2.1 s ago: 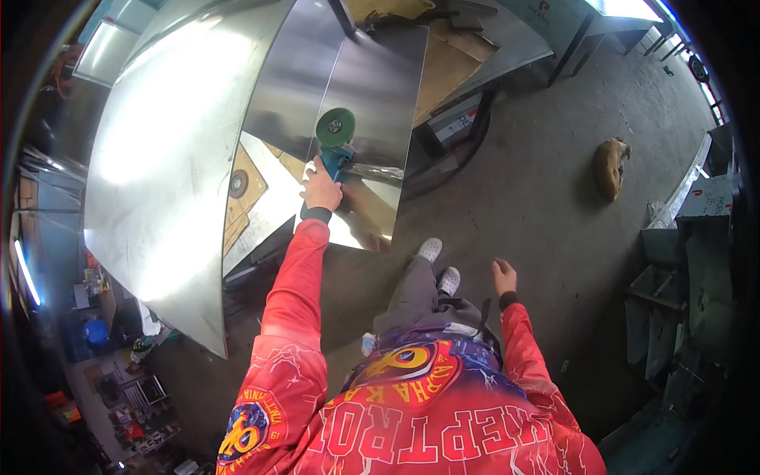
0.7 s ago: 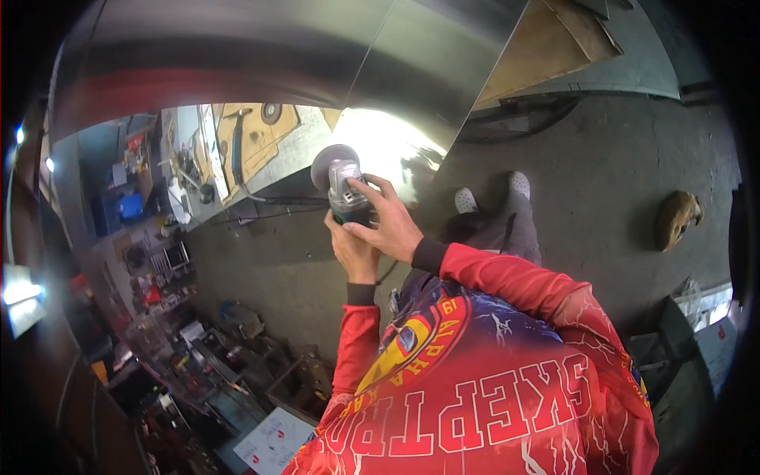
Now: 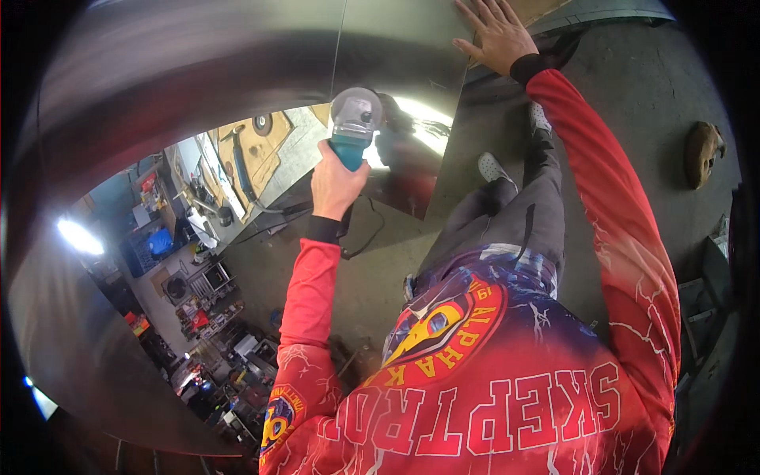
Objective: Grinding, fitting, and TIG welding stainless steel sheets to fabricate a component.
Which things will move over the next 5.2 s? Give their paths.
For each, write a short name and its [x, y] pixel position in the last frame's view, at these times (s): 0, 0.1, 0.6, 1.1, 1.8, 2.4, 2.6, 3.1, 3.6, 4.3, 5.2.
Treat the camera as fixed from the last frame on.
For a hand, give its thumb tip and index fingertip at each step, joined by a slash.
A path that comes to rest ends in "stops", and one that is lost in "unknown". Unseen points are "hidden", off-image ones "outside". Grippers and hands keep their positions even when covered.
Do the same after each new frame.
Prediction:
teal angle grinder with green disc: [350, 146] [369, 154] [358, 152] [386, 164] [392, 163] [386, 165] [368, 157] [383, 163] [365, 188] [365, 178] [332, 159]
left hand: [364, 160]/[331, 144] [381, 170]/[347, 148] [371, 168]/[338, 152] [394, 182]/[364, 162] [401, 182]/[370, 162] [397, 182]/[366, 165] [385, 170]/[350, 157] [392, 179]/[362, 158] [378, 192]/[371, 177] [375, 187]/[364, 167] [350, 159]/[341, 152]

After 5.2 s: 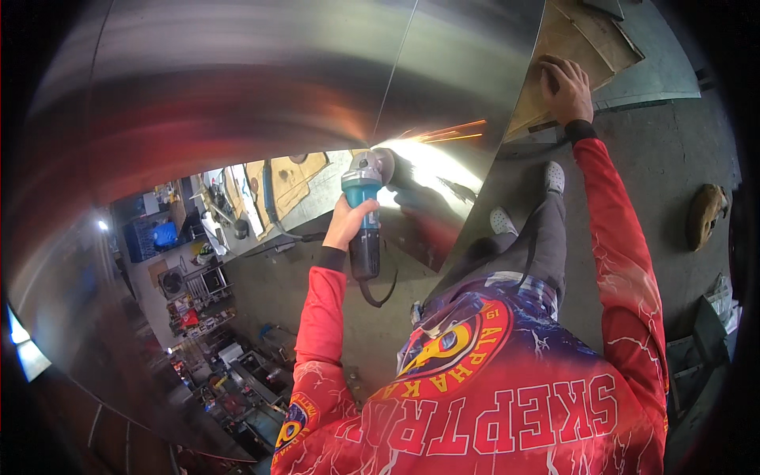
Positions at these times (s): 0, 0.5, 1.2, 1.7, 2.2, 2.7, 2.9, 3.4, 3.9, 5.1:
teal angle grinder with green disc: [362, 202] [400, 221] [421, 241] [414, 229] [404, 219] [329, 336] [332, 357] [316, 353] [270, 337] [188, 244]
blue-handled TIG torch: [268, 192] [268, 192] [268, 192] [268, 192] [268, 192] [268, 192] [268, 192] [268, 192] [268, 192] [261, 316]
left hand: [379, 205]/[370, 196] [410, 232]/[397, 213] [433, 254]/[412, 229] [419, 242]/[393, 218] [413, 231]/[385, 217] [330, 325]/[335, 320] [329, 348]/[335, 343] [314, 347]/[323, 338] [272, 338]/[281, 322] [177, 247]/[181, 236]

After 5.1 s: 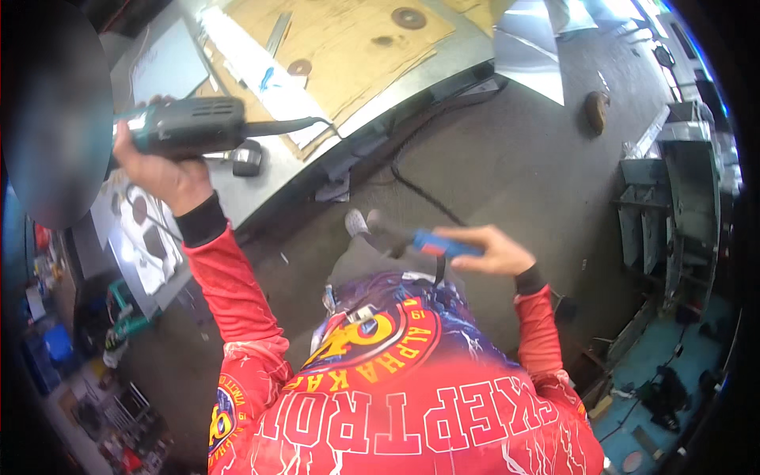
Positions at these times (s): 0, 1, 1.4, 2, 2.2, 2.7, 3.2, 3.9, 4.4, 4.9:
teal angle grinder with green disc: [154, 128] [399, 235] [413, 251] [433, 269] [377, 236] [281, 90] [316, 71] stops
blue-handled TIG torch: [439, 245] [514, 277] [471, 282] [505, 277] [602, 290] [624, 178] [430, 101] [345, 101] [309, 167] [334, 146]
left hand: [123, 127]/[143, 106] [383, 234]/[432, 200] [402, 242]/[446, 219] [436, 264]/[448, 248] [371, 241]/[393, 217] [298, 104]/[267, 78] [323, 107]/[328, 80] [331, 121]/[334, 118] [294, 186]/[322, 168] [317, 163]/[343, 155]
right hand: [455, 264]/[439, 229] [450, 263]/[466, 255] [414, 297]/[463, 261] [453, 266]/[452, 263] [573, 263]/[563, 269] [595, 187]/[593, 191] [405, 125]/[415, 136] [391, 143]/[374, 121] [410, 107]/[388, 92] [412, 113]/[404, 109]

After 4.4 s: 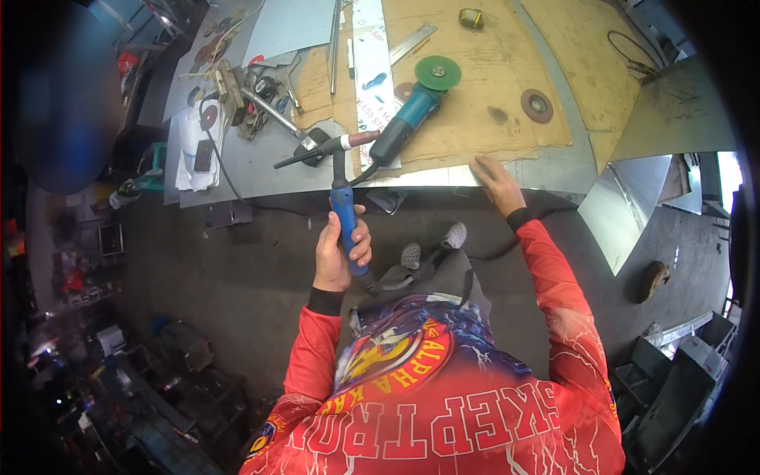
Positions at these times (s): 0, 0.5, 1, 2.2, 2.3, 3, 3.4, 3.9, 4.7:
blue-handled TIG torch: [343, 211] [363, 212] [452, 252] [513, 304] [519, 300] [623, 277] [624, 262] [627, 299] [635, 332]
long thin filler rod: hidden hidden hidden [537, 282] [546, 294] [600, 363] [618, 230] [654, 201] [654, 201]
left hand: [328, 211]/[362, 208] [352, 213]/[382, 213] [446, 258]/[457, 263] [500, 315]/[502, 304] [509, 309]/[509, 305] [620, 296]/[619, 271] [624, 278]/[619, 264] [624, 309]/[620, 294] [640, 339]/[631, 332]
right hand: [483, 187]/[472, 163] [479, 195]/[475, 187] [467, 203]/[469, 203] [548, 269]/[539, 250] [558, 280]/[550, 262] [614, 364]/[605, 357] [630, 247]/[622, 250] [655, 265]/[646, 259] [667, 302]/[663, 294]

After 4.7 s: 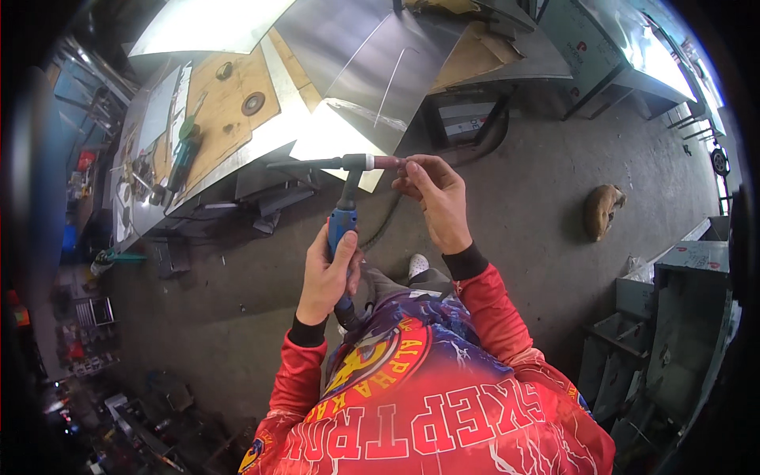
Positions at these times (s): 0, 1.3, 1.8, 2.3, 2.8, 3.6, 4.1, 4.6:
blue-handled TIG torch: [342, 227] [280, 221] [311, 228] [320, 231] [323, 233] [330, 236] [312, 226] [323, 229]
short tungsten electrode: [405, 163] [432, 229] [422, 215] [403, 179] [402, 183] [407, 190] [398, 168] [400, 172]
left hand: [349, 233]/[356, 232] [288, 224]/[296, 224] [319, 232]/[323, 227] [328, 236]/[331, 231] [331, 238]/[334, 233] [341, 243]/[345, 240] [322, 233]/[329, 229] [332, 234]/[340, 230]
right hand: [414, 165]/[406, 161] [441, 213]/[441, 214] [435, 225]/[434, 221] [425, 191]/[422, 180] [421, 192]/[420, 182] [412, 187]/[406, 192] [423, 171]/[417, 168] [414, 178]/[410, 172]

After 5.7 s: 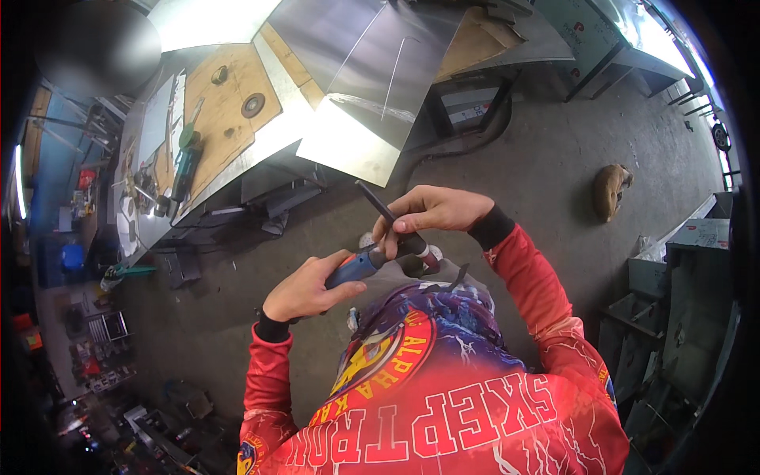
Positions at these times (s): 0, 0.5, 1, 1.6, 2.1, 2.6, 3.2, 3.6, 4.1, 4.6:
blue-handled TIG torch: [357, 266] [289, 230] [231, 206] [281, 148] [333, 101] [373, 97] [378, 101] stops
long thin filler rod: [392, 78] [392, 78] [347, 117] [353, 148] [359, 181] [333, 174] [353, 164] stops
left hand: [364, 289]/[356, 266] [300, 250]/[291, 212] [238, 216]/[223, 193] [276, 144]/[270, 113] [326, 115]/[340, 88] [369, 106]/[381, 87] [374, 111]/[384, 92] stops
right hand: [391, 228]/[371, 236] [383, 150]/[376, 133] [368, 189]/[366, 160] [363, 163]/[364, 150] [387, 174]/[396, 158] [387, 138]/[395, 137] [388, 137]/[401, 131] stops

